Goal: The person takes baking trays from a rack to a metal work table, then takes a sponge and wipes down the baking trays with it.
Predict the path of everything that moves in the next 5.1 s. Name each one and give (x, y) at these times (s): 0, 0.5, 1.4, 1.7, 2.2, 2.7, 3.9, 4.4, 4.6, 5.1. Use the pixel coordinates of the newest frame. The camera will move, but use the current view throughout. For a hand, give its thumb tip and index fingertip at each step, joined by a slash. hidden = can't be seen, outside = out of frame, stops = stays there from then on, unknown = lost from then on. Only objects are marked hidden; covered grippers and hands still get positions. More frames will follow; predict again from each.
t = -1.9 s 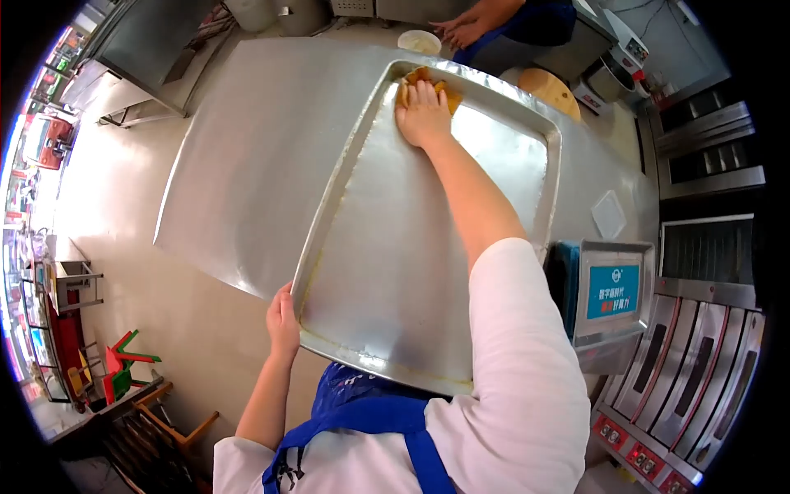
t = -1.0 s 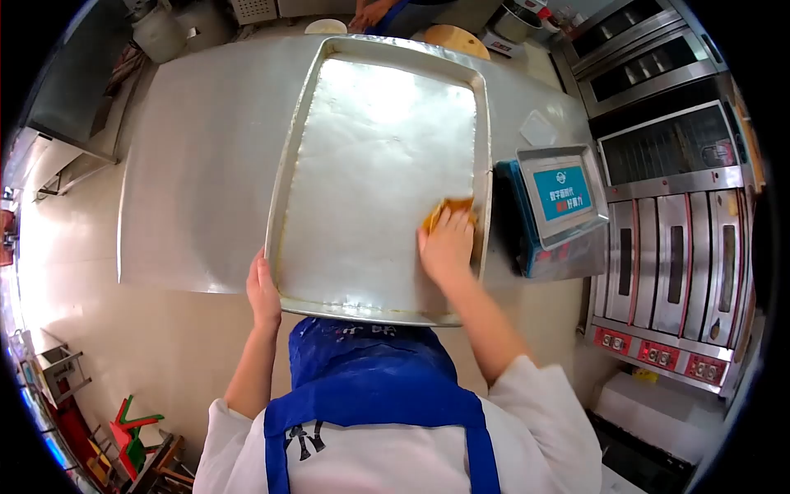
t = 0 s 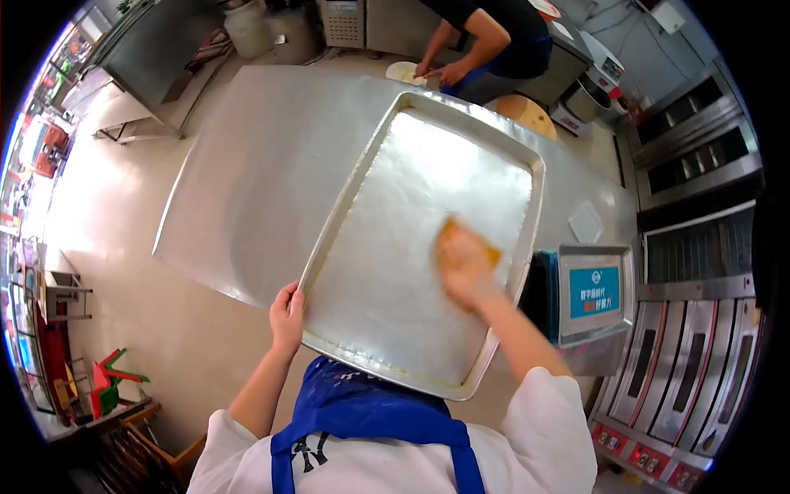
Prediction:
orange cleaning sponge cloth: (464, 248) (391, 181) (434, 358) (460, 362) (551, 258) (528, 218) (538, 278) (434, 204) (503, 177) (478, 312)
metal baking tray: (422, 240) (406, 252) (411, 274) (424, 277) (428, 275) (430, 278) (426, 276) (426, 259) (430, 248) (431, 251)
left hand: (298, 292)/(300, 283) (292, 290)/(299, 287) (280, 294)/(286, 285) (294, 308)/(283, 301) (288, 303)/(284, 297) (296, 306)/(292, 299) (300, 309)/(297, 297) (304, 312)/(294, 294) (306, 314)/(295, 296) (308, 321)/(299, 285)
right hand: (447, 262)/(443, 244) (363, 182)/(377, 156) (437, 381)/(431, 376) (469, 387)/(469, 381) (533, 272)/(539, 267) (516, 209)/(521, 206) (522, 275)/(520, 270) (411, 216)/(415, 191) (477, 167)/(497, 153) (465, 319)/(488, 302)

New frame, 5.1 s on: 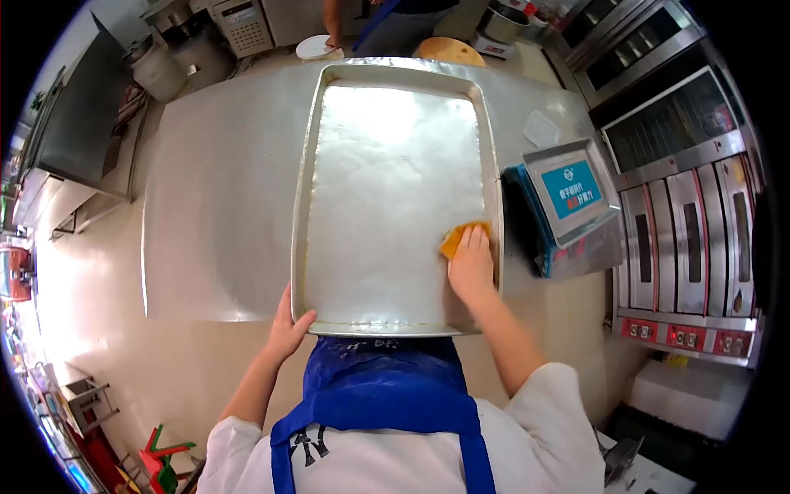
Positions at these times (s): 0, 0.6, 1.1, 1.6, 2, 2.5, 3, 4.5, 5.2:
orange cleaning sponge cloth: (465, 241) (311, 286) (463, 267) (442, 279) (282, 265) (357, 258) (332, 271) (457, 149) (444, 118)
metal baking tray: (397, 198) (405, 193) (385, 186) (310, 187) (214, 240) (203, 236) (190, 234) stops
left hand: (308, 312)/(287, 281) (307, 319)/(288, 278) (286, 311)/(276, 273) (216, 349)/(210, 311) (165, 370)/(167, 350) (148, 332)/(152, 321) (255, 298)/(239, 273) (317, 266)/(291, 233) (315, 260)/(291, 231)
right hand: (456, 252)/(472, 228) (307, 271)/(300, 263) (466, 260)/(468, 237) (439, 263)/(429, 249) (279, 248)/(273, 243) (352, 256)/(361, 229) (330, 301)/(306, 276) (443, 146)/(470, 132) (425, 116)/(445, 100)

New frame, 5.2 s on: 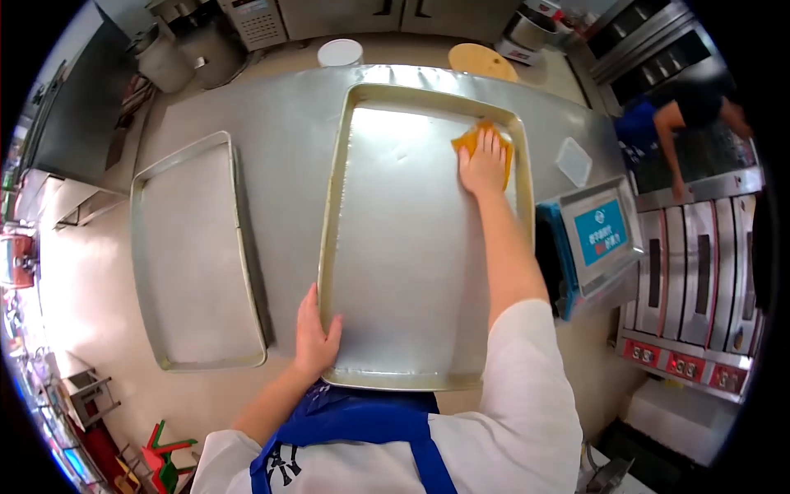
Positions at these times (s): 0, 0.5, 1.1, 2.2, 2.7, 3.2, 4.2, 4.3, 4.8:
orange cleaning sponge cloth: (483, 152) (414, 314) (377, 132) (486, 364) (405, 300) (374, 331) (484, 347) (475, 361) (327, 358)
metal baking tray: (422, 235) (427, 234) (419, 234) (424, 258) (427, 252) (429, 246) (427, 254) stops
right hand: (462, 148)/(484, 130) (411, 346)/(400, 313) (353, 138)/(365, 112) (471, 371)/(474, 368) (389, 314)/(379, 299) (365, 361)/(345, 335) (469, 342)/(496, 332) (467, 360)/(485, 362) (325, 357)/(332, 360)

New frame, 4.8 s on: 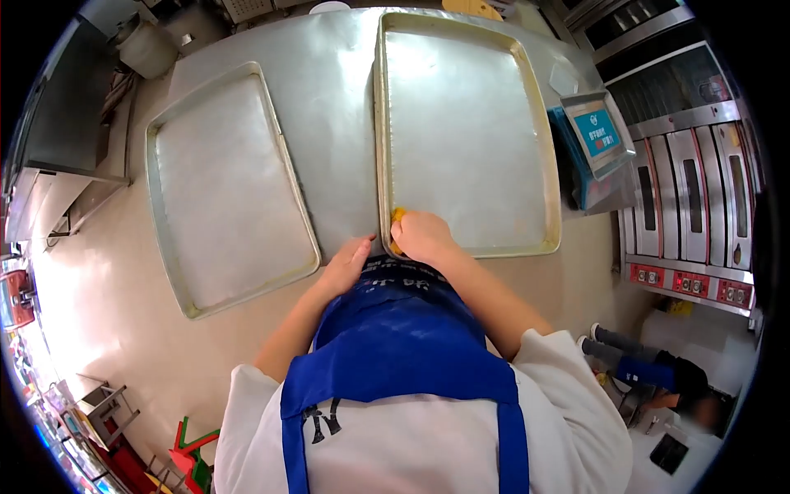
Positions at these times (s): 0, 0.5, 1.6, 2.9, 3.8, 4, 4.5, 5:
orange cleaning sponge cloth: (400, 228) (343, 170) (430, 180) (550, 110) (453, 44) (409, 37) (415, 119) (473, 49)
metal baking tray: (467, 138) (462, 132) (288, 158) (223, 184) stops
metal baking tray: hidden hidden (473, 120) (473, 120) (477, 78) (470, 81) (470, 99) (458, 98)
left hand: (365, 242)/(371, 235) (406, 247)/(381, 217) (242, 333)/(236, 300) (342, 202)/(325, 173) (411, 178)/(384, 138) (403, 176)/(376, 146) (397, 179)/(375, 155) (411, 239)/(380, 208)
right hand: (399, 225)/(403, 233) (350, 169)/(353, 173) (441, 164)/(421, 163) (557, 109)/(551, 101) (428, 30)/(437, 31) (383, 30)/(387, 27) (408, 132)/(408, 134) (463, 52)/(465, 41)

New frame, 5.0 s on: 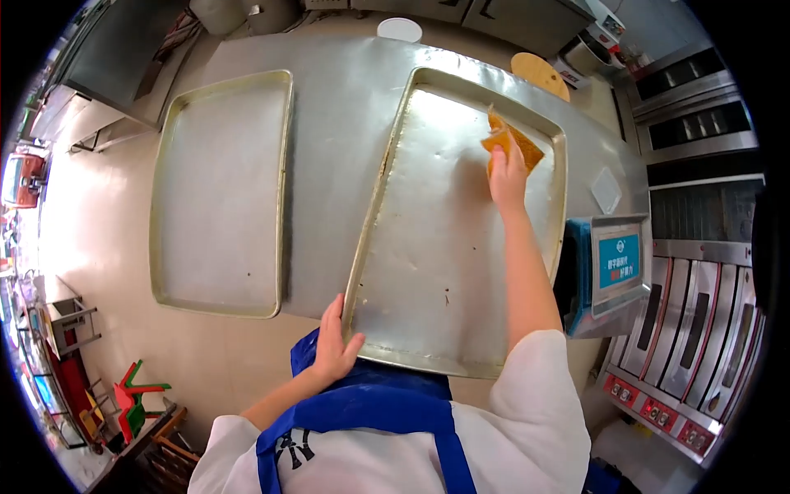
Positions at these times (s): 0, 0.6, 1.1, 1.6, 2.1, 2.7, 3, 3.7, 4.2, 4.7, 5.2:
orange cleaning sponge cloth: (510, 146) (426, 120) (393, 269) (406, 298) (528, 311) (608, 273) (443, 298) (464, 240) (456, 135) (439, 184) (425, 200)
metal baking tray: (454, 220) (455, 199) (451, 225) (455, 259) (486, 270) (488, 261) (485, 252) (457, 228) (460, 204) (452, 210) (447, 209)
left hand: (359, 336)/(339, 297) (354, 308)/(343, 278) (353, 296)/(342, 263) (347, 294)/(341, 268) (336, 290)/(336, 274) (333, 289)/(328, 280) (338, 289)/(334, 278) (365, 280)/(357, 252) (361, 276)/(355, 250) (359, 275)/(353, 250) (361, 273)/(346, 245)
right hand: (495, 147)/(505, 131) (395, 122)/(407, 97) (377, 301)/(362, 278) (391, 323)/(385, 321) (517, 338)/(518, 336) (588, 263)/(586, 255) (451, 322)/(436, 310) (451, 262)/(448, 235) (442, 134)/(446, 111) (431, 191)/(428, 163) (416, 209)/(412, 180)

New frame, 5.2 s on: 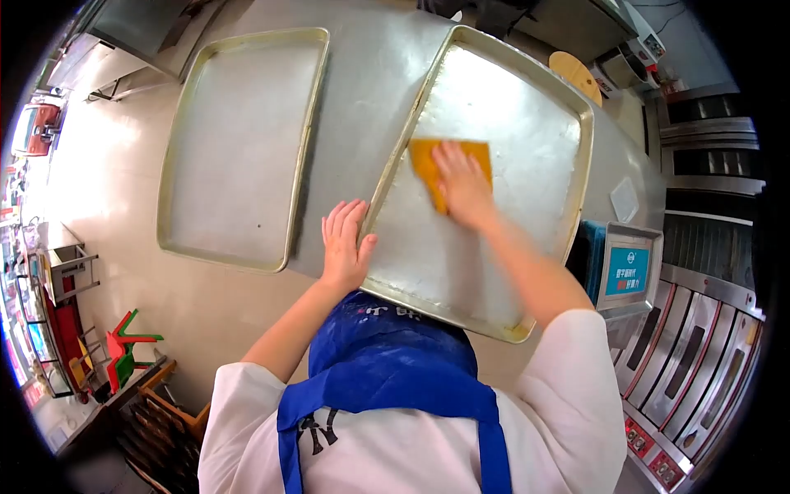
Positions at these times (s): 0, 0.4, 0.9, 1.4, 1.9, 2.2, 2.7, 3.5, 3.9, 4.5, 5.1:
orange cleaning sponge cloth: (449, 173) (426, 197) (424, 202) (428, 237) (434, 266) (446, 135) (480, 60) (546, 194) (516, 188) (558, 172) (560, 158)
metal baking tray: (476, 179) (478, 184) (476, 189) (473, 194) (478, 186) (486, 180) (488, 173) (499, 185) (499, 182) stops
right hand: (439, 181)/(439, 151) (400, 220)/(402, 183) (412, 229)/(401, 208) (431, 256)/(422, 246) (437, 293)/(417, 269) (432, 147)/(431, 120) (468, 57)/(475, 47) (543, 211)/(556, 194) (503, 196)/(502, 175) (545, 169)/(561, 157) (550, 157)/(559, 152)

